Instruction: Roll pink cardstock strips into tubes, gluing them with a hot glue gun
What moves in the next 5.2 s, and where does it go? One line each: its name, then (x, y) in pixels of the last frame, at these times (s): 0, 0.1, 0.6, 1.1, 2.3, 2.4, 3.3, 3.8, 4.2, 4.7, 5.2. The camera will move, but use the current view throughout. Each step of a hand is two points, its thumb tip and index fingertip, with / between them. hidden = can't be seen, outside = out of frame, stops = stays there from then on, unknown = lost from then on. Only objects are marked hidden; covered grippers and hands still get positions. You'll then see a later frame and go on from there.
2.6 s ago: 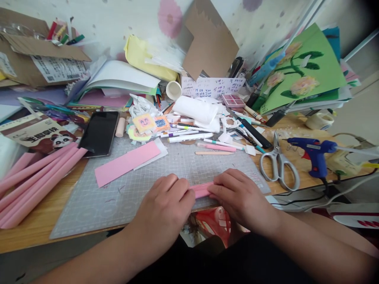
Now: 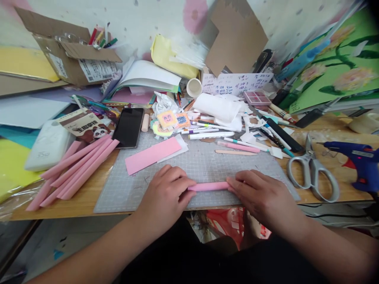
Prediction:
pink cardstock tube: (208, 186) (210, 185) (210, 186) (212, 185) (220, 182) (227, 180) (258, 249) outside (222, 274) (134, 190) (68, 157)
left hand: (192, 189)/(196, 187) (193, 189)/(197, 186) (200, 190)/(202, 187) (211, 187)/(208, 189) (202, 194)/(203, 185) (213, 194)/(214, 185) (250, 257)/(237, 241) outside/(242, 266) outside/(203, 276) (144, 216)/(151, 199) (71, 163)/(76, 149)
right hand: (235, 188)/(227, 183) (236, 188)/(227, 183) (233, 188)/(226, 183) (222, 188)/(216, 183) (247, 185)/(237, 180) (247, 185)/(237, 181) unknown

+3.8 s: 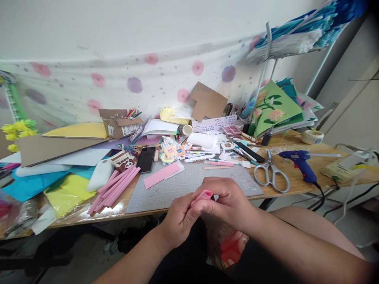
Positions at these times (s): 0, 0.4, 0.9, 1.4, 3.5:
pink cardstock tube: (203, 197) (192, 206) (154, 189) (118, 177) hidden
pink cardstock strip: (162, 174) (162, 174) (162, 174) (162, 174) (208, 194)
blue hot glue gun: (300, 162) (300, 162) (300, 162) (300, 162) (291, 150)
left hand: (202, 206)/(206, 211) (191, 215)/(191, 229) (160, 201)/(163, 196) (120, 181)/(121, 173) (188, 201)/(196, 198)
right hand: (194, 207)/(195, 208) (183, 210)/(189, 213) (183, 187)/(179, 186) (181, 178)/(175, 173) (284, 154)/(288, 160)

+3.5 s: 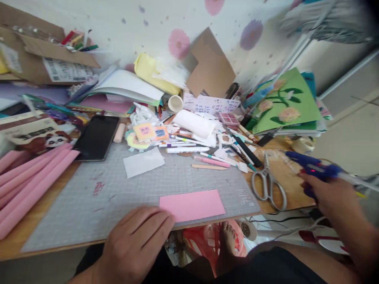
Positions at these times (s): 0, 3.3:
blue hot glue gun: (317, 170) (242, 227)
right hand: (297, 170)/(298, 177) (231, 230)/(233, 229)

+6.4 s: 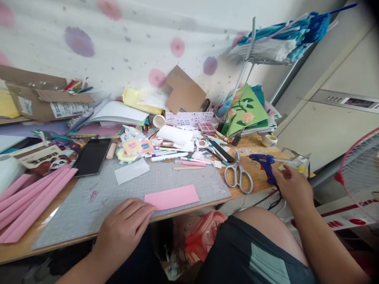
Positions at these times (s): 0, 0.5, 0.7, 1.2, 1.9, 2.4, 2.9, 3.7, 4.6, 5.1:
pink cardstock strip: (172, 197) (169, 196) (166, 197) (165, 196) (167, 195) (166, 195) (160, 195) (166, 194) (172, 192) (178, 189)
left hand: (150, 212)/(156, 210) (149, 206)/(155, 208) (148, 202)/(154, 203) (145, 200)/(155, 199) (155, 199)/(162, 200) (155, 194)/(159, 200) (147, 198)/(147, 201) (155, 199)/(158, 197) (158, 195)/(162, 194) (169, 191)/(169, 195)
right hand: (274, 170)/(280, 168) (187, 216)/(179, 212) (181, 210)/(175, 204) (178, 200)/(176, 201) (182, 194)/(174, 197) (178, 194)/(174, 194) (180, 197)/(173, 194) (178, 192)/(174, 193) (187, 193)/(182, 189) (186, 189)/(182, 183)

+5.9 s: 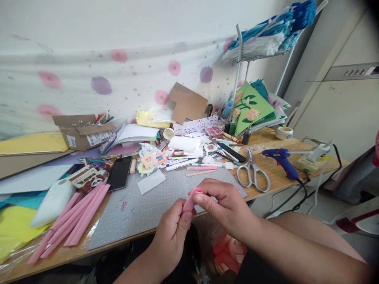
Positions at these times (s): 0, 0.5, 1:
pink cardstock strip: (191, 202) (186, 226) (185, 213)
left hand: (193, 207)/(193, 218) (190, 200)/(196, 217) (187, 209)/(191, 231)
right hand: (192, 194)/(191, 210) (184, 189)/(187, 203) (180, 180)/(182, 195)

